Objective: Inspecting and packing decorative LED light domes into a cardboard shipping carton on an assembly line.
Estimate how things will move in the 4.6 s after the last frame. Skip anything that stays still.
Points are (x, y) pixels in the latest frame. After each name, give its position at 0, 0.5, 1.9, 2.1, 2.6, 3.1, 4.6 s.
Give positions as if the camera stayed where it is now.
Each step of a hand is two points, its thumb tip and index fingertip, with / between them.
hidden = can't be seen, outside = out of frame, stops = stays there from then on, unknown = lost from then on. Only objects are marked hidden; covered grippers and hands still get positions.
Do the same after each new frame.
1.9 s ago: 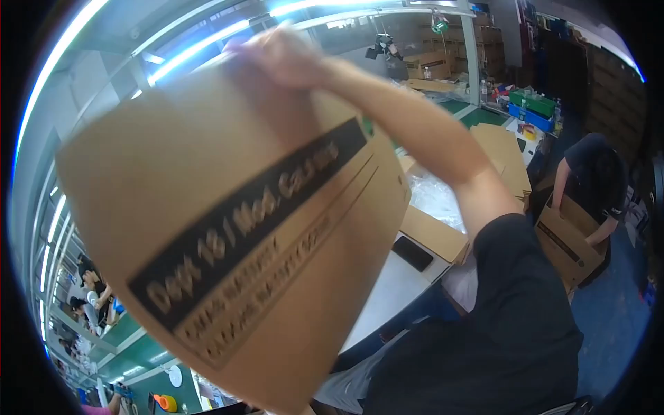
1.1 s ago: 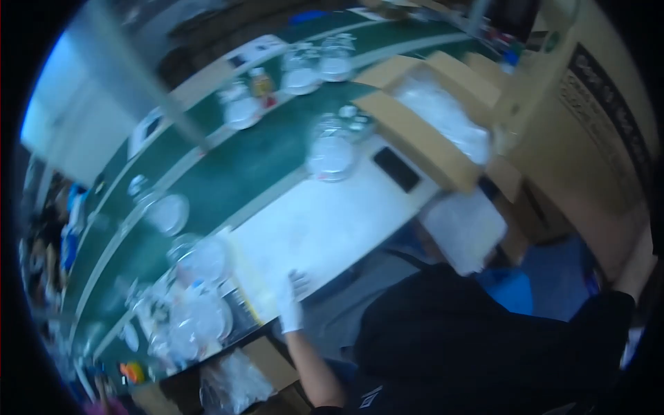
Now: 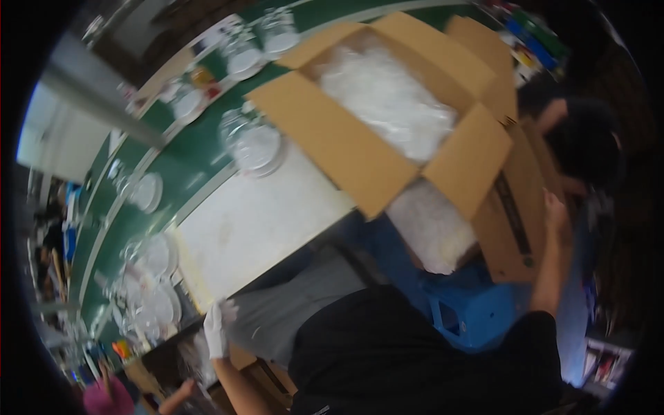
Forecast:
printed cardboard shipping carton: (516, 207) (528, 204) (528, 205) (518, 221) stops
glass nativity light dome with green tag: (140, 191) (140, 191) (140, 191) (196, 160) (208, 160) (264, 260) (288, 253)
left hand: (214, 305)/(224, 299) (227, 307)/(235, 301) (190, 202)/(182, 192) (168, 145)/(157, 142) (164, 142)/(160, 143) (206, 257)/(203, 261) (247, 265)/(223, 243)
right hand: (546, 189)/(549, 195) (549, 204)/(552, 191) (498, 222)/(497, 217) (462, 251)/(459, 247) (426, 264)/(428, 262) (276, 237)/(272, 229) (266, 229)/(265, 229)

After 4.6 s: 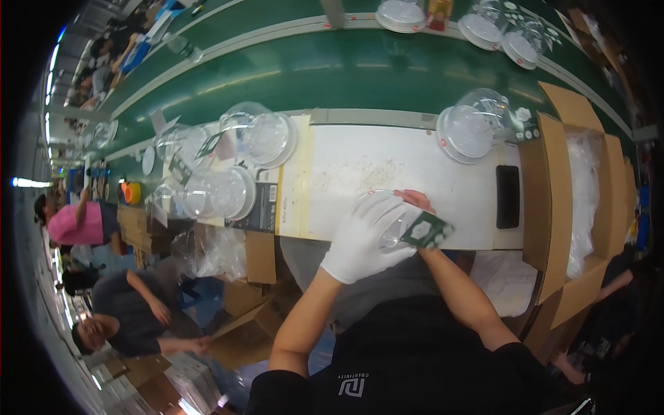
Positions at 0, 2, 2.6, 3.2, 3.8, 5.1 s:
glass nativity light dome with green tag: (394, 221) (417, 248) (623, 336) hidden hidden hidden
open printed cardboard shipping carton: (254, 330) (227, 365) (283, 348) (343, 229) (353, 221) (353, 221)
clear plastic packing insert: hidden hidden hidden (328, 250) (345, 250) (345, 250)
left hand: (404, 245)/(397, 204) outside unknown
right hand: (418, 201)/(404, 191) (464, 251)/(466, 236) unknown

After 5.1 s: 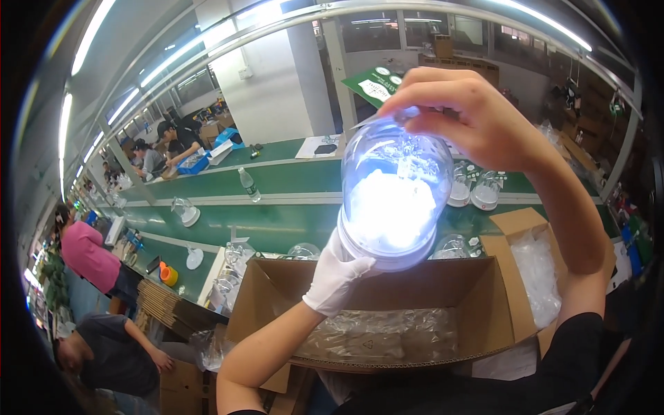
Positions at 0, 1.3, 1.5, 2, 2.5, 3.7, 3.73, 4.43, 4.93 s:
glass nativity light dome with green tag: (392, 195) (368, 289) (356, 300) (339, 301) (349, 307) (428, 307) (426, 308) (391, 319) (409, 314)
open printed cardboard shipping carton: (373, 311) (373, 311) (373, 311) (373, 311) (374, 327) (389, 334) stops
left hand: (374, 256)/(364, 220) (360, 248)/(372, 220) (333, 292)/(338, 236) (332, 351)/(325, 328) (309, 376)/(319, 366) (368, 320)/(371, 313) (375, 318)/(380, 311) (331, 357)/(343, 349) (340, 344)/(339, 343)
right hand: (411, 122)/(391, 113) (402, 244)/(378, 246) (385, 264)/(363, 262) (350, 294)/(341, 286) (371, 302)/(357, 298) (443, 310)/(440, 304) (442, 310)/(439, 304) (419, 317)/(409, 311) (430, 315)/(421, 309)

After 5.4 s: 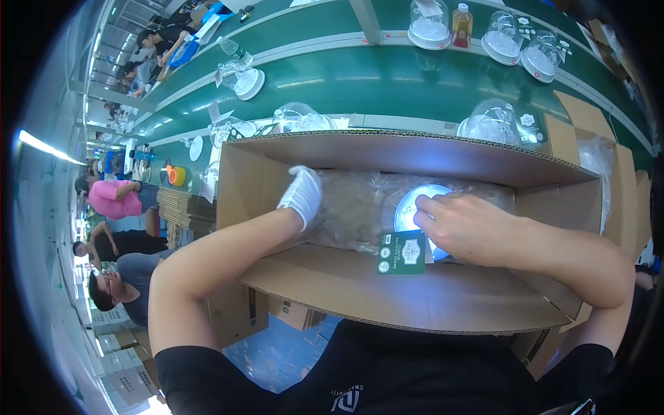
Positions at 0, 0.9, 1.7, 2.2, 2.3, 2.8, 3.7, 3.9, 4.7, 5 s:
glass nativity light dome with green tag: (427, 221) (424, 218) (377, 222) (331, 207) (331, 206) (327, 213) (336, 209) (332, 209) (333, 206) (337, 206)
clear plastic packing insert: (394, 213) (395, 209) (373, 229) (373, 229) (373, 229) (373, 229) (416, 216) (412, 216) (411, 218) (418, 222)
left hand: (315, 203)/(308, 183) (348, 220)/(358, 210) (308, 263)/(306, 261) (249, 252)/(251, 251) (240, 245)/(247, 241) (313, 213)/(301, 190) (316, 218)/(310, 198) (318, 210)/(310, 195) (317, 200)/(304, 189) (322, 197)/(310, 183)
right hand: (442, 230)/(434, 219) (438, 240)/(434, 228) (395, 216)/(383, 206) (338, 210)/(325, 201) (332, 214)/(321, 205) (329, 214)/(315, 199) (379, 251)/(379, 248) (377, 258)/(372, 257) (355, 260)/(358, 247) (367, 259)/(362, 251)

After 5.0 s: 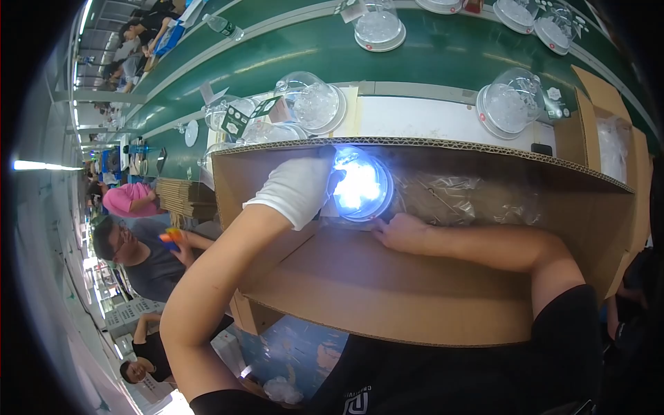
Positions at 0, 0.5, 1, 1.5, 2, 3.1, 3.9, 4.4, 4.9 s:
glass nativity light dome with green tag: (357, 185) (357, 191) (360, 195) (360, 201) (363, 188) (359, 187) (355, 183) stops
glass nativity light dome with green tag: (379, 25) (379, 25) (379, 25) (379, 25) (379, 25) (489, 32) (142, 154) (244, 114) (265, 147)
clear plastic packing insert: (441, 197) (438, 195) (432, 209) (423, 206) (447, 248) stops
left hand: (341, 176)/(324, 161) (352, 207)/(340, 193) (344, 210)/(347, 203) (349, 221)/(358, 210) (361, 200)/(370, 191) (357, 212)/(348, 173) (187, 286)/(204, 173) (317, 320)/(210, 288) (313, 366)/(175, 240)
right hand: (388, 237)/(382, 228) (405, 238)/(390, 241) (405, 179)/(401, 161) (408, 178)/(406, 158) (408, 214)/(388, 173) (494, 19)/(493, 9) unknown

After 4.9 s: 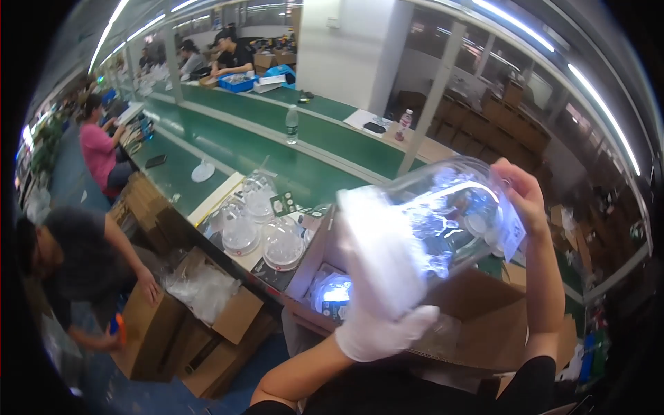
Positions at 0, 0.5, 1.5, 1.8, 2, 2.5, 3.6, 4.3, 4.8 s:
glass nativity light dome with green tag: (425, 230) (430, 231) (422, 228) (410, 201) (420, 214) (434, 264) (436, 235) (449, 239) (420, 255)
left hand: (428, 303)/(353, 234) (459, 217)/(457, 171) (460, 190)/(465, 179) (414, 136)/(412, 126) (457, 165)/(450, 141) (465, 196)/(468, 195) (485, 296)/(498, 280) (470, 199)/(467, 173) (509, 220)/(469, 152)
right hand: (504, 193)/(490, 172) (462, 198)/(456, 177) (451, 272)/(437, 229) (465, 222)/(444, 211) (487, 220)/(446, 211) (480, 261)/(451, 256) (495, 256)/(466, 248) (501, 258)/(472, 250) (493, 267)/(462, 260)

